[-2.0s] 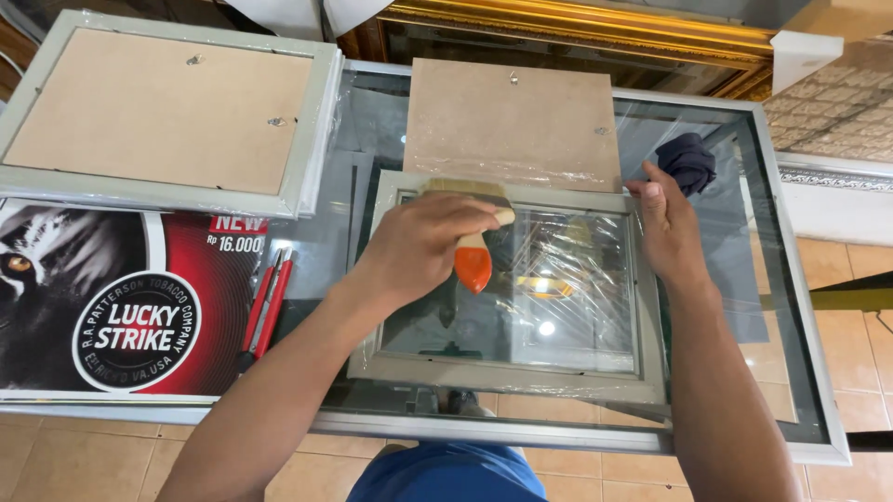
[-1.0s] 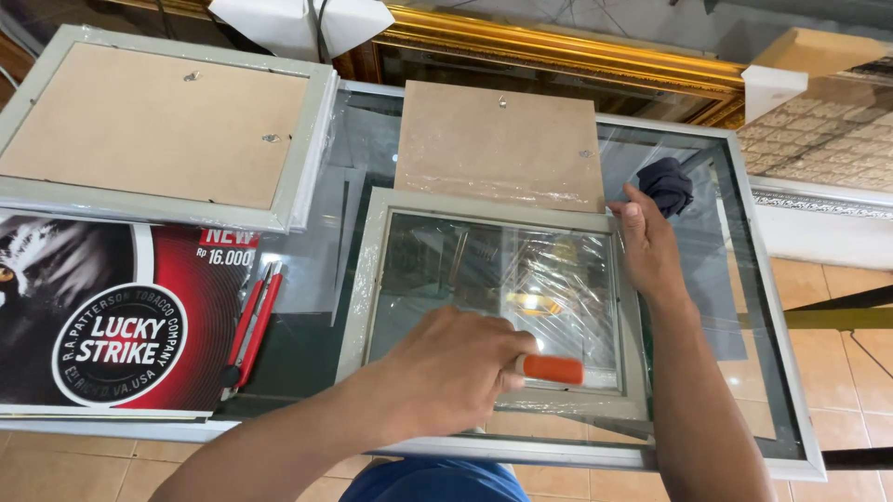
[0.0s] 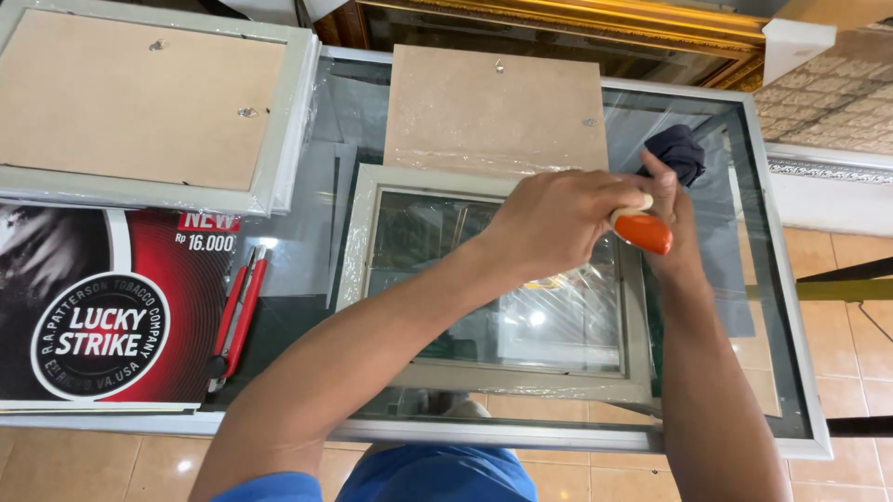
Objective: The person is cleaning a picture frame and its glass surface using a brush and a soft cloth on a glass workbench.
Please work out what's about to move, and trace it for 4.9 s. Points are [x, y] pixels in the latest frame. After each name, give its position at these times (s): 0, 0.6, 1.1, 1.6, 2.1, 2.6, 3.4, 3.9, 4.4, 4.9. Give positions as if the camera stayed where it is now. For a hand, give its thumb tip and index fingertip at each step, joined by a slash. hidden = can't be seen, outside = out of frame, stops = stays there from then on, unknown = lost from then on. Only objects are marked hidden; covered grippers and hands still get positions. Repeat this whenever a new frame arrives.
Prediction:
wide paintbrush with orange-tipped handle: [617, 223] [606, 289] [650, 229] [449, 300] [733, 297] [504, 297] [550, 250] [521, 257] [705, 258] [484, 286]
left hand: [610, 217]/[631, 221] [615, 316]/[608, 298] [402, 160]/[391, 152] [378, 172]/[373, 173] stops
right hand: [665, 175]/[640, 153] [679, 223]/[615, 189] [635, 230]/[629, 198] [499, 304]/[485, 275] [794, 290]/[779, 281] [561, 319]/[551, 296] [593, 265]/[584, 244] [600, 265]/[592, 250] [771, 243]/[754, 240] [550, 283]/[538, 272]

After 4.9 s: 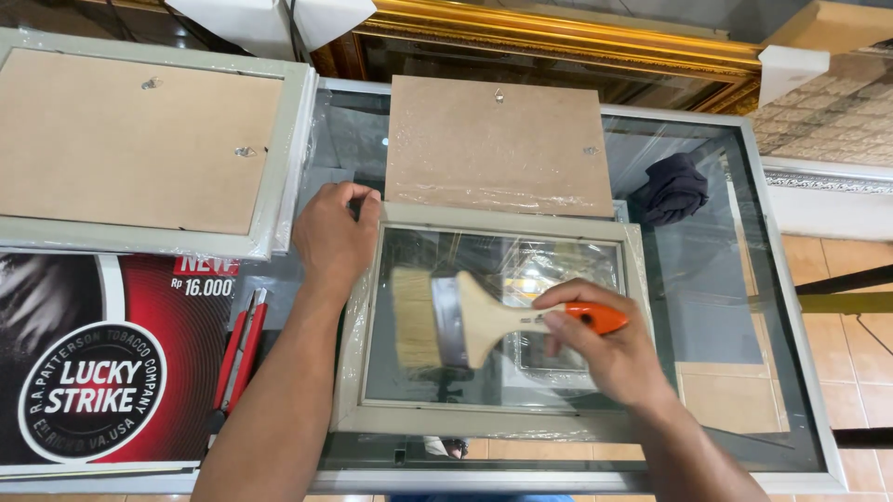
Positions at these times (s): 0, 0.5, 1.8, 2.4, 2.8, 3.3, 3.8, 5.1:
wide paintbrush with orange-tipped handle: [494, 321] [574, 251] [733, 262] [703, 270] [739, 354] [523, 283] [655, 269] [731, 279]
right hand: [563, 318]/[550, 305] [655, 271]/[647, 257] [806, 265]/[793, 260] [752, 262]/[737, 259] [810, 304]/[780, 305] [596, 264]/[584, 260] [719, 246]/[704, 244] [816, 262]/[791, 259]

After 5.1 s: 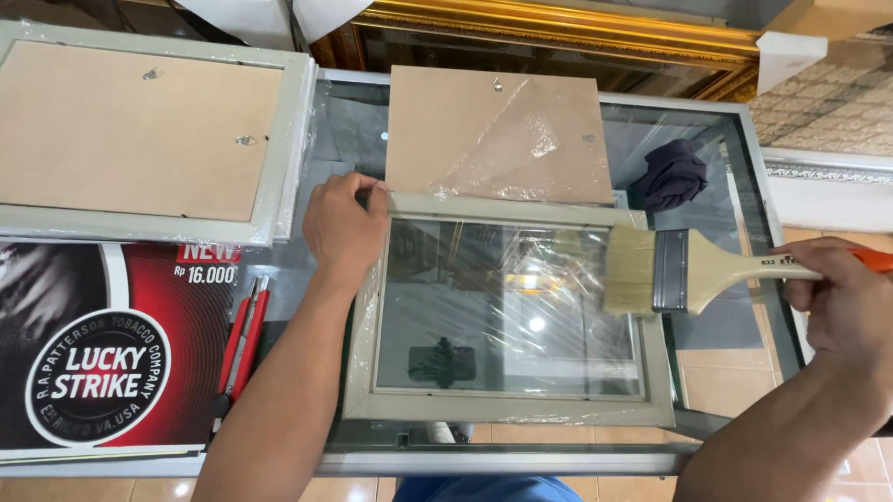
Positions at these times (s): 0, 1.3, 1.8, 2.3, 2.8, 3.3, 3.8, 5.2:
wide paintbrush with orange-tipped handle: [726, 269] [682, 272] [560, 288] [525, 309] [696, 283] [539, 325] [409, 184] [487, 337]
left hand: [378, 193]/[374, 198] [377, 192]/[373, 198] [378, 196]/[373, 200] [379, 197]/[375, 202] [379, 193]/[374, 199] [521, 351]/[521, 281] [439, 212]/[426, 204] [501, 343]/[485, 328]
right hand: [808, 252]/[784, 249] [748, 257]/[736, 241] [620, 305]/[614, 276] [585, 323]/[577, 294] [756, 272]/[743, 256] [560, 335]/[551, 303] [597, 225]/[593, 212] [499, 18]/outside

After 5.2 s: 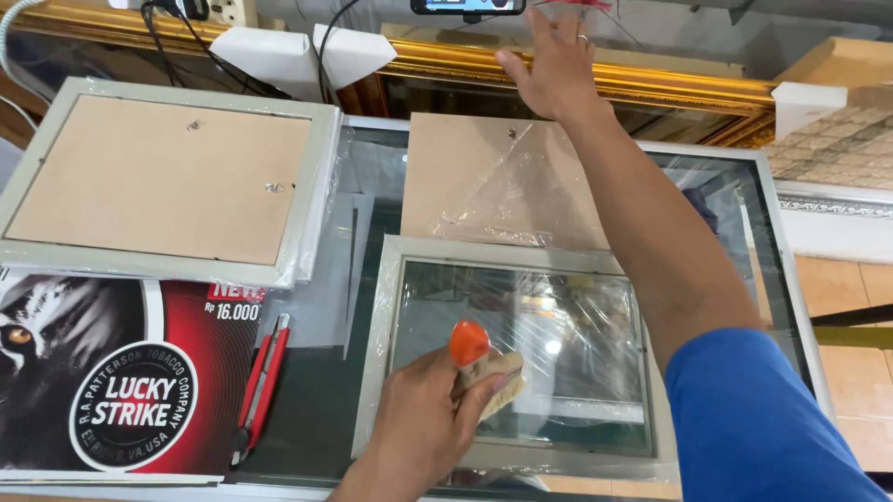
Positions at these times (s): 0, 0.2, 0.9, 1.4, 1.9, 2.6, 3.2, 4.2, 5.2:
wide paintbrush with orange-tipped handle: [483, 374] [473, 382] [417, 274] [483, 295] [625, 330] [499, 246] [528, 306] [527, 334] [588, 390]
left hand: [496, 381]/[482, 364] [480, 388]/[473, 369] [433, 293]/[425, 268] [495, 306]/[486, 296] [636, 329]/[617, 314] [521, 256]/[500, 250] [551, 304]/[540, 290] [544, 333]/[536, 314] [592, 394]/[594, 367]
right hand: [508, 57]/[534, 11] [489, 33]/outside [493, 34]/[516, 5] [583, 126]/[580, 91] [682, 243]/[627, 221] [723, 248]/[651, 214] [708, 241]/[648, 219] [700, 240]/[641, 220] [690, 240]/[636, 224]

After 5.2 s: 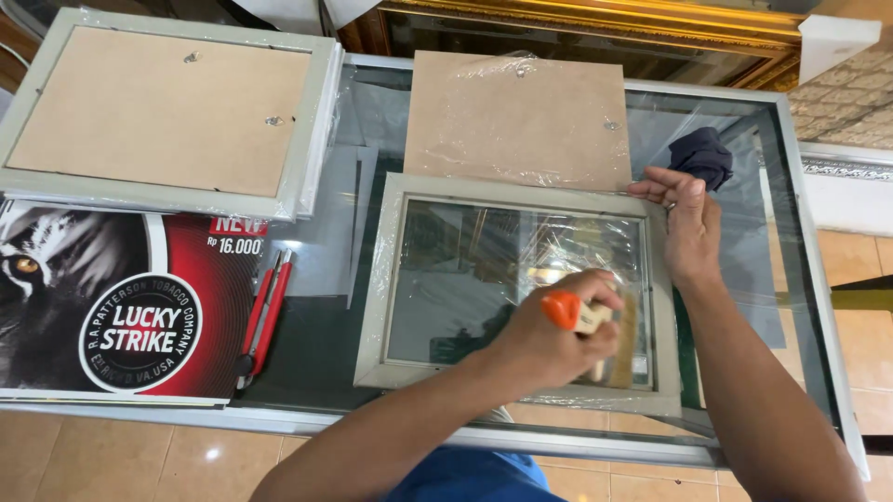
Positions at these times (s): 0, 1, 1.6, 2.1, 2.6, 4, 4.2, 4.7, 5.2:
wide paintbrush with orange-tipped handle: [593, 323] [598, 206] [588, 213] [589, 215] [504, 204] [569, 349] [647, 248] [677, 268] [708, 335]
left hand: [598, 326]/[600, 302] [619, 187]/[599, 151] [475, 78]/[466, 49] [520, 72]/[506, 25] [403, 178]/[404, 171] [395, 179]/[395, 175] [397, 180]/[396, 177] stops
right hand: [706, 181]/[651, 169] [575, 249]/[610, 163] [579, 238]/[600, 195] [579, 239]/[602, 196] [509, 212]/[527, 187] [571, 371]/[548, 361] [619, 287]/[601, 262] [650, 317]/[641, 299] [703, 359]/[671, 351]

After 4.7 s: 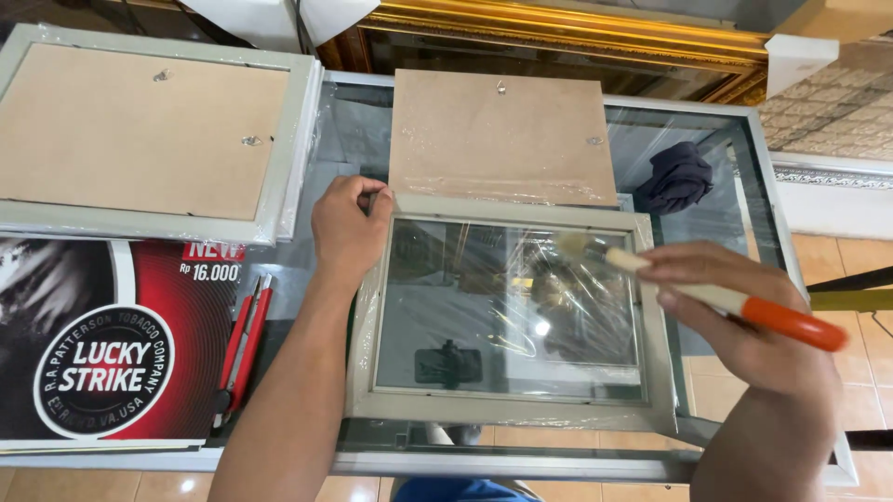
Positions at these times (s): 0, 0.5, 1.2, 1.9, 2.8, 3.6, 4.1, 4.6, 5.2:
wide paintbrush with orange-tipped handle: [677, 283] [711, 348] [487, 338] [496, 279] [694, 268] [717, 277] [526, 280] [568, 289] [697, 269]
right hand: [653, 333]/[643, 316] [707, 372]/[675, 366] [561, 355]/[546, 321] [572, 288]/[555, 268] [767, 251]/[742, 245] [789, 262]/[764, 253] [602, 279]/[584, 269] [649, 270]/[627, 265] [786, 250]/[757, 249]

